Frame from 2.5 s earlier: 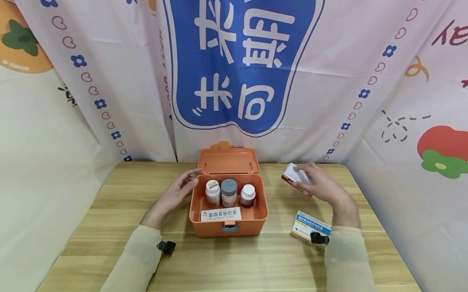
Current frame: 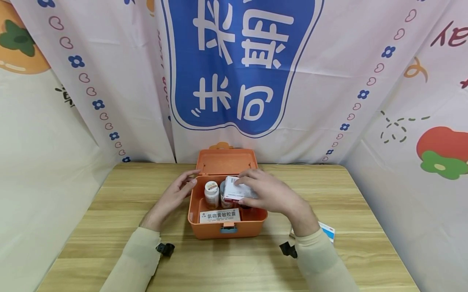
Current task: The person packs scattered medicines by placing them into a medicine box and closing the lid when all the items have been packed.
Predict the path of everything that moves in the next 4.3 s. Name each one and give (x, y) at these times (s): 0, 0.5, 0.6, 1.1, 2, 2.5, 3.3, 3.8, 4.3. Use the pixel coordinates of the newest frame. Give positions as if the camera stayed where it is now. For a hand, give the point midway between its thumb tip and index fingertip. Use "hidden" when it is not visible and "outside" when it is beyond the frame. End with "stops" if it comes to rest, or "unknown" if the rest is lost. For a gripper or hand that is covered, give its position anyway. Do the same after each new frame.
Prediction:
white and red medicine carton: (240, 190) (234, 195) (233, 197) (227, 205) (221, 211) (220, 214) stops
right hand: (231, 194) (225, 199) (223, 200) (217, 208) (212, 214) (207, 216) (205, 217) (208, 213) (218, 201)

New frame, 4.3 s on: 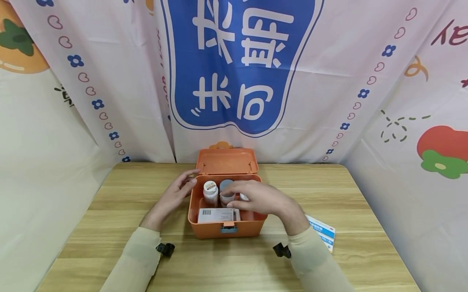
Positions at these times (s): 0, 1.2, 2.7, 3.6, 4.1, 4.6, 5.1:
blue, white and orange medicine carton: (320, 232) (320, 232) (320, 232) (320, 232) (309, 228) (306, 225) (305, 223)
right hand: (218, 201) (260, 181) (285, 200) (293, 211) (293, 211) (288, 206) (290, 208)

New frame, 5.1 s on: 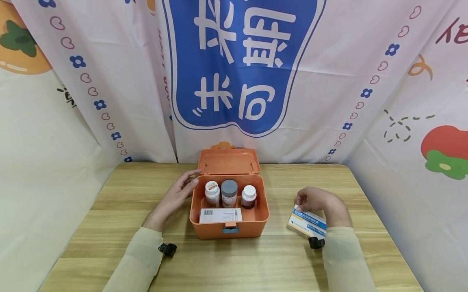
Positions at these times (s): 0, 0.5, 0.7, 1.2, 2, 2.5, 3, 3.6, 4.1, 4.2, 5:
blue, white and orange medicine carton: (308, 225) (299, 214) (295, 211) (292, 205) (291, 204) (291, 204) (291, 202) (290, 193) (291, 187) (291, 185) (289, 179)
right hand: (292, 208) (281, 199) (278, 197) (273, 191) (271, 195) (272, 198) (272, 196) (273, 189) (274, 183) (275, 182) (272, 175)

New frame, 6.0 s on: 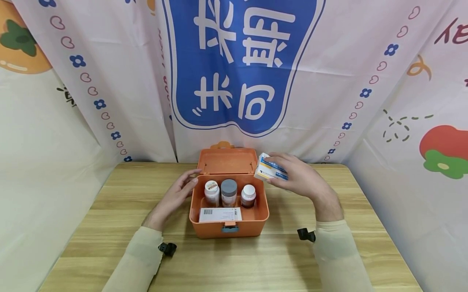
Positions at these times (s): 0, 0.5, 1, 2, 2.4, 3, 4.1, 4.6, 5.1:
blue, white and orange medicine carton: (273, 170) (262, 172) (251, 176) (236, 189) (232, 195) (226, 202) (219, 208) stops
right hand: (260, 169) (248, 173) (237, 178) (222, 191) (216, 198) (210, 205) (202, 209) (204, 205) (211, 194)

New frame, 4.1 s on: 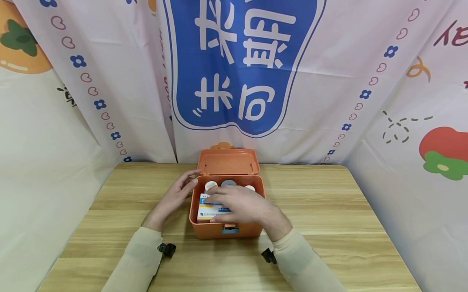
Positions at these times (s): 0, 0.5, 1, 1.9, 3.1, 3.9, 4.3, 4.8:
left hand: (193, 174) (193, 175) (193, 175) (192, 173) (193, 168) (196, 165) stops
right hand: (202, 210) (204, 206) (211, 195) (235, 173) (250, 166) (249, 166) (250, 165) (250, 162)

